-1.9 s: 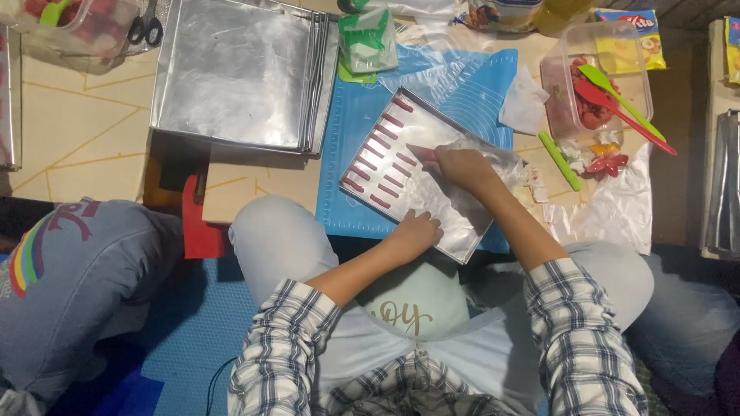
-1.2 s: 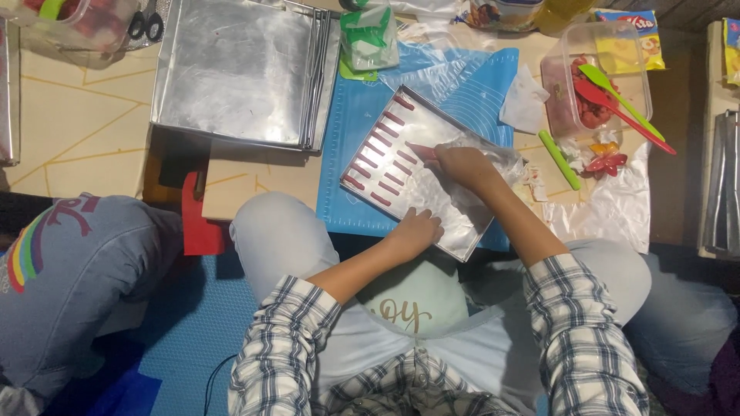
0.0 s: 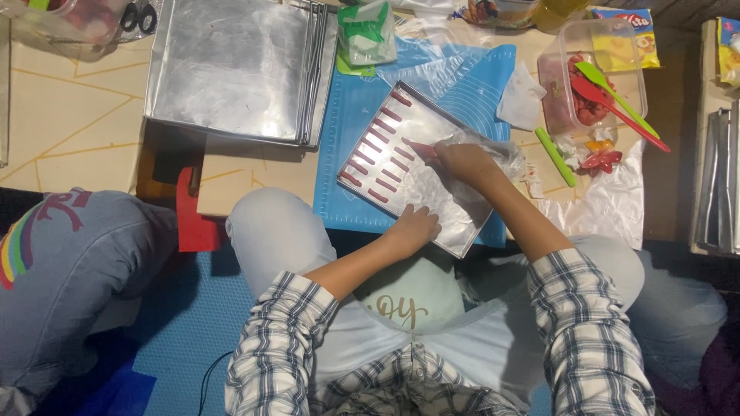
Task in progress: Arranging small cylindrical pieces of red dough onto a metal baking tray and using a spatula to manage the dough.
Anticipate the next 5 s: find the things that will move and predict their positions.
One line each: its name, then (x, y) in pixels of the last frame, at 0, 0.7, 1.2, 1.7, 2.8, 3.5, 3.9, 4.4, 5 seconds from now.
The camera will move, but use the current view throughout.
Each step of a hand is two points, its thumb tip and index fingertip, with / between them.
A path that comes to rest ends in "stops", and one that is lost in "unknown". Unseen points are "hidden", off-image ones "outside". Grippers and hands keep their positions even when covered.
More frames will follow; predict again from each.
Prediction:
left hand: (420, 234)/(430, 234) (416, 233)/(430, 231) (416, 233)/(430, 232) (424, 233)/(429, 223) (357, 134)/(358, 118) (361, 134)/(366, 129) stops
right hand: (436, 161)/(441, 159) (447, 164)/(448, 163) (455, 163)/(452, 162) (459, 164)/(455, 162) (424, 144)/(436, 139) (425, 146)/(444, 147) (431, 141)/(438, 145) (441, 145)/(441, 149) (438, 146)/(442, 151)

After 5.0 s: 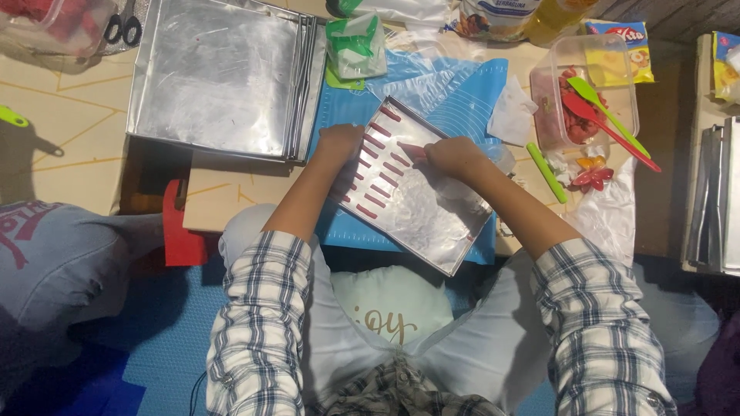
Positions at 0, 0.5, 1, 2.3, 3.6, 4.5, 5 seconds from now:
right hand: (431, 160)/(435, 165) (432, 160)/(435, 163) (435, 161)/(438, 165) (447, 163)/(444, 169) (449, 163)/(444, 168) (451, 167)/(447, 171) (453, 167)/(449, 172)

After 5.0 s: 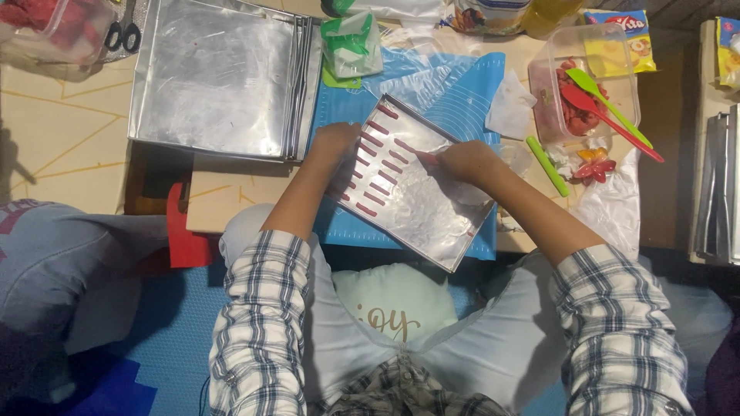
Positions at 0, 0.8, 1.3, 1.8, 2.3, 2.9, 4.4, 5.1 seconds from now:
metal baking tray with red dough strips: (410, 183) (419, 181) (420, 180) (386, 184) (393, 198) (445, 205) (486, 188) (482, 188)
clear piping bag of red dough: (447, 168) (456, 148) (479, 131) (537, 123) (465, 143) hidden hidden hidden
red silicone spatula: (607, 119) (607, 119) (607, 119) (607, 119) (607, 119) (593, 103) (478, 98) (469, 104)
left hand: (349, 141)/(355, 139) (374, 134)/(373, 136) (381, 99)/(388, 109) (358, 89)/(353, 87) (338, 92)/(350, 95) (369, 94)/(387, 98) (405, 108)/(421, 115) (396, 101)/(413, 115)
right hand: (452, 166)/(448, 171) (457, 125)/(456, 103) (471, 111)/(473, 96) (520, 103)/(521, 91) (464, 146)/(457, 125) (608, 142)/(609, 114) (533, 143)/(502, 108) (521, 135)/(491, 117)

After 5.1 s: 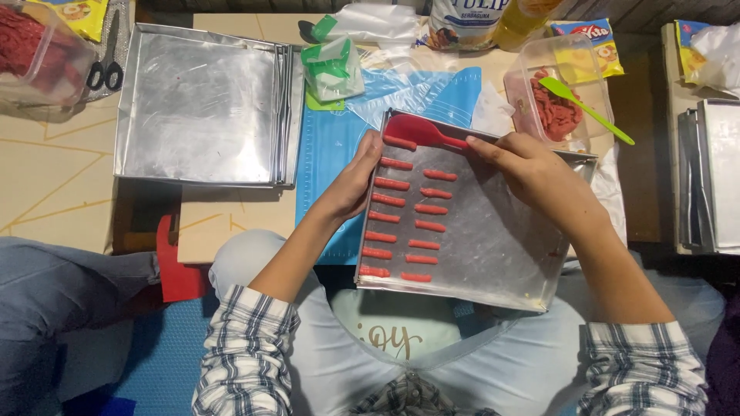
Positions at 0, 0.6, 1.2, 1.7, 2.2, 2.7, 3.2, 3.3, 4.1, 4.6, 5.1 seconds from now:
metal baking tray with red dough strips: (468, 214) (479, 212) (461, 219) (465, 200) (465, 202) (466, 203) (472, 206) (471, 204) (470, 204) (404, 158) (304, 95)
red silicone spatula: (445, 139) (452, 130) (448, 147) (432, 155) (436, 156) (442, 151) (433, 159) (433, 157) (455, 159) (565, 81) (493, 148)
left hand: (375, 136)/(394, 146) (374, 136)/(395, 140) (382, 142)/(395, 154) (370, 133)/(379, 143) (371, 131)/(384, 140) (373, 132)/(387, 137) (370, 130)/(385, 134) (369, 129)/(383, 130) (371, 127)/(374, 123) (284, 108)/(316, 106) (145, 100)/(185, 87)
right hand: (501, 159)/(470, 144) (502, 171)/(487, 136) (508, 169)/(476, 144) (504, 180)/(466, 148) (504, 177)/(471, 146) (510, 174)/(476, 142) (494, 161)/(466, 147) (507, 166)/(474, 149) (506, 161)/(475, 141) (575, 124)/(573, 89) (501, 164)/(496, 149)

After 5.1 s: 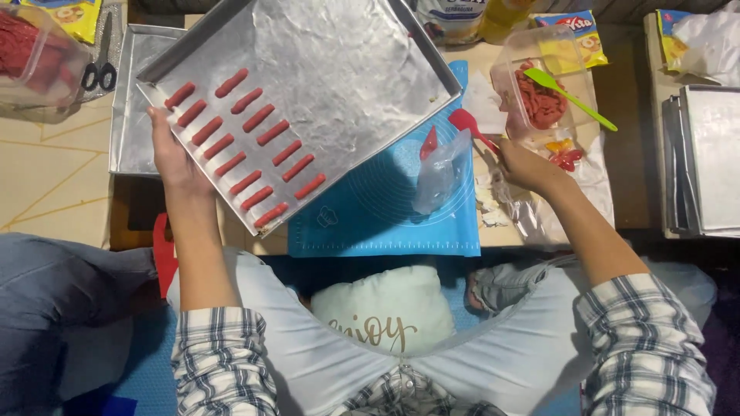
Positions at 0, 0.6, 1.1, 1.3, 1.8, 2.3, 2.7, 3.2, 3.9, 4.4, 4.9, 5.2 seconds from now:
metal baking tray with red dough strips: (301, 92) (315, 111) (343, 125) (380, 150) (406, 183) (407, 176) (417, 206) stops
clear piping bag of red dough: (438, 168) (434, 182) (424, 204) (459, 177) (585, 84) (689, 163) (470, 208) (459, 207) stops
left hand: (146, 99)/(185, 86) (164, 105)/(199, 95) (201, 108)/(230, 103) (239, 114)/(265, 115) (289, 121)/(309, 123) (289, 116)/(311, 118) (331, 133)/(341, 147) (364, 137)/(367, 156) stops
right hand: (498, 159)/(492, 144) (439, 162)/(448, 176) (433, 149)/(439, 141) (447, 135)/(451, 118) (599, 79)/(630, 28) outside/(722, 79) (434, 182)/(448, 169) (423, 177)/(442, 168) stops

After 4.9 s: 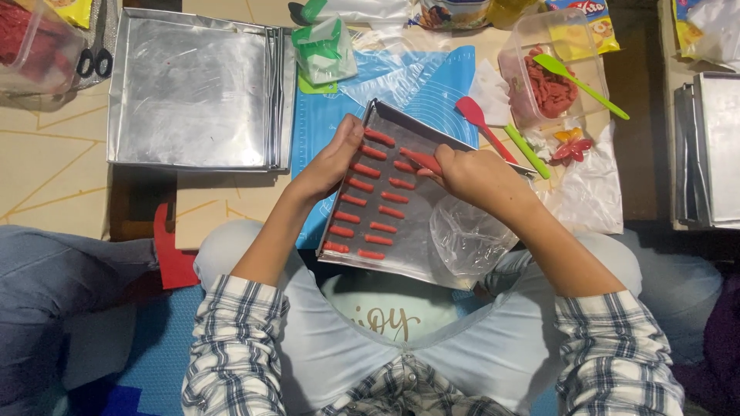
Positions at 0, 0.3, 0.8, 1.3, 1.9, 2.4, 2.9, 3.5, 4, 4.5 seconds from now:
metal baking tray with red dough strips: (420, 196) (418, 196) (418, 195) (417, 195) (418, 195) (418, 194) (418, 192) (424, 207) stops
left hand: (364, 129)/(366, 151) (362, 126)/(367, 149) (360, 125)/(364, 147) (360, 121)/(364, 143) (355, 125)/(361, 148) (356, 124)/(362, 146) (353, 121)/(360, 143) (385, 133)/(389, 155) (387, 144)/(390, 162) (385, 142)/(390, 159)
right hand: (425, 171)/(444, 161) (426, 171)/(446, 162) (428, 170)/(447, 163) (431, 171)/(452, 165) (434, 172)/(454, 167) (438, 170)/(455, 166) (435, 171)/(457, 167) (428, 154)/(451, 145) (423, 151)/(443, 144) (427, 150)/(442, 142)

